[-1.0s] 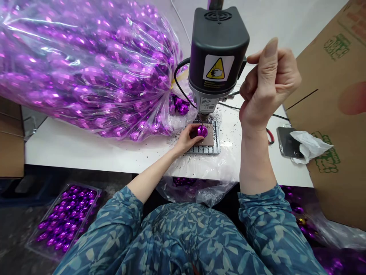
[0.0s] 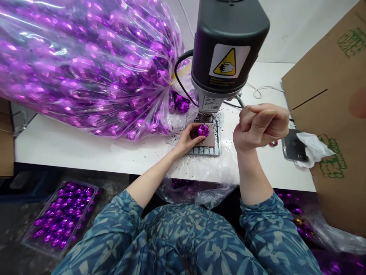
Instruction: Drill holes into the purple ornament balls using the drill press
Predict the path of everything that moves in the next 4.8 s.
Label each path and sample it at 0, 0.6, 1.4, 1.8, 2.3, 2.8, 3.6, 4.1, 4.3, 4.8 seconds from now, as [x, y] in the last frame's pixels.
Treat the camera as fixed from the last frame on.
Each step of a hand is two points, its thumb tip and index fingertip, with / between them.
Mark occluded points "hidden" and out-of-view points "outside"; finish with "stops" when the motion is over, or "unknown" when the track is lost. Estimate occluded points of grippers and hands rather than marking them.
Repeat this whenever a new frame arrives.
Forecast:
drill press feed lever: [240, 102] [246, 91] [243, 92] [244, 91] [245, 92] [245, 93] [247, 93] [244, 98] [243, 99] [241, 101]
purple ornament ball: hidden hidden hidden hidden [180, 108] [194, 129] [203, 131] stops
left hand: [206, 137]/[202, 125] [206, 135]/[200, 125] [176, 197]/[182, 188] [183, 110]/[186, 108] [181, 105]/[182, 103] [193, 128]/[189, 123] [206, 138]/[201, 125] [207, 135]/[201, 125] stops
right hand: [267, 112]/[249, 108] [348, 2]/[269, 50] [296, 11]/[269, 47] [321, 12]/[266, 53] [319, 12]/[268, 53] [311, 18]/[263, 54] [309, 24]/[265, 56] [308, 52]/[260, 75] [295, 76]/[254, 89] [271, 105]/[248, 106]

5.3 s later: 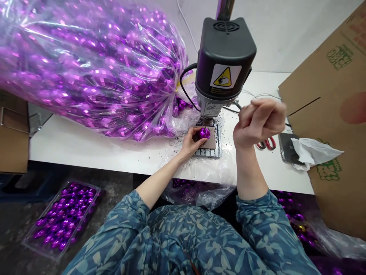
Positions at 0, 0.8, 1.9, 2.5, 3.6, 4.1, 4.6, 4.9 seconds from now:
drill press feed lever: [238, 106] [239, 99] [239, 102] [240, 102] [238, 108] [238, 109] [241, 100] [240, 99]
purple ornament ball: hidden hidden [197, 134] [202, 133] [204, 135] [205, 135] [200, 147] [193, 197]
left hand: [209, 138]/[201, 130] [189, 129]/[193, 128] [198, 135]/[193, 126] [204, 139]/[201, 128] [208, 141]/[203, 129] [208, 141]/[203, 129] [205, 158]/[202, 145] [192, 206]/[198, 197]
right hand: [268, 102]/[247, 105] [283, 56]/[254, 76] [285, 63]/[252, 80] [284, 63]/[249, 81] [261, 112]/[244, 110] [252, 126]/[238, 121] [281, 42]/[251, 71] [287, 45]/[254, 74]

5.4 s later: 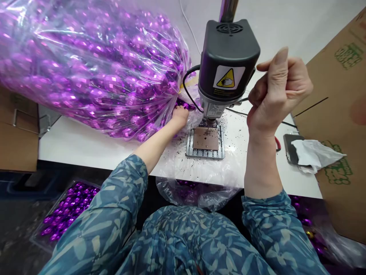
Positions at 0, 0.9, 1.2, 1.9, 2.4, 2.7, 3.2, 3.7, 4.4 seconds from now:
drill press feed lever: [244, 100] [244, 101] [245, 101] [241, 107] [241, 109] [243, 108] [243, 100] stops
purple ornament ball: hidden [203, 132] [206, 134] [207, 135] [207, 135] [207, 135] [197, 198] hidden hidden
left hand: [184, 118]/[187, 112] [204, 134]/[199, 127] [208, 139]/[203, 129] [211, 141]/[206, 130] [211, 141]/[205, 130] [211, 140]/[205, 131] [200, 208]/[203, 193] [189, 118]/[191, 113] [200, 136]/[191, 133]
right hand: [293, 48]/[257, 75] [297, 53]/[255, 77] [302, 55]/[257, 79] [274, 95]/[251, 105] [259, 123]/[244, 118] [271, 102]/[251, 104] [298, 53]/[257, 76] [291, 54]/[258, 76] [289, 57]/[256, 76]

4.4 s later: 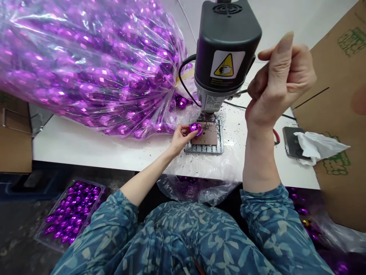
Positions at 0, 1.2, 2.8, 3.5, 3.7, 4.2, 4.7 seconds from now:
purple ornament ball: [196, 129] [206, 129] hidden hidden hidden hidden hidden
purple ornament ball: hidden hidden hidden [188, 102] [184, 109] [200, 128] [205, 130]
left hand: [199, 131]/[189, 128] [211, 137]/[205, 125] [197, 196]/[198, 187] [186, 109]/[190, 102] [190, 116]/[182, 105] [203, 132]/[196, 124] [209, 136]/[204, 124]
right hand: [296, 36]/[257, 63] [283, 76]/[252, 89] [295, 44]/[257, 70] [291, 50]/[256, 73] [293, 50]/[257, 73] [294, 50]/[255, 74] [297, 56]/[256, 76]

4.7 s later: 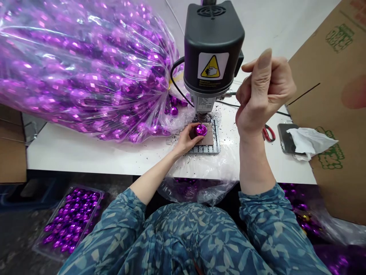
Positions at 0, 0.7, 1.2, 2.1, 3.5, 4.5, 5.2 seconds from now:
left hand: [205, 136]/[200, 124] [205, 136]/[199, 126] [204, 136]/[197, 127] [180, 109]/[181, 107] [203, 135]/[198, 124] [206, 136]/[200, 125] [206, 136]/[198, 126]
right hand: [276, 55]/[243, 76] [254, 105]/[238, 103] [286, 33]/[246, 62] [276, 27]/[246, 59] [272, 34]/[244, 60] [266, 76]/[241, 89] [258, 106]/[240, 105]

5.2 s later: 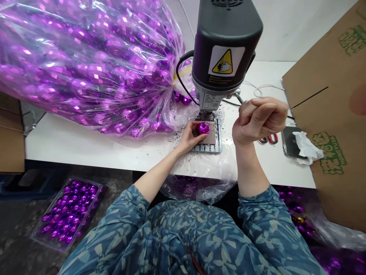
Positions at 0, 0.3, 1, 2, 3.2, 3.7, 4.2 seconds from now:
drill press feed lever: [240, 99] [239, 100] [245, 84] [246, 81] [243, 85] stops
purple ornament ball: [204, 128] [204, 130] [202, 154] hidden hidden hidden hidden
left hand: [209, 135]/[201, 125] [209, 135]/[200, 125] [204, 162]/[204, 150] [192, 104]/[195, 99] [204, 133]/[199, 124] [203, 131]/[199, 124] [208, 135]/[203, 123]
right hand: [269, 108]/[249, 106] [264, 113]/[247, 108] outside/[264, 33] outside/[264, 36] outside/[263, 37] outside/[265, 37] outside/[264, 38]

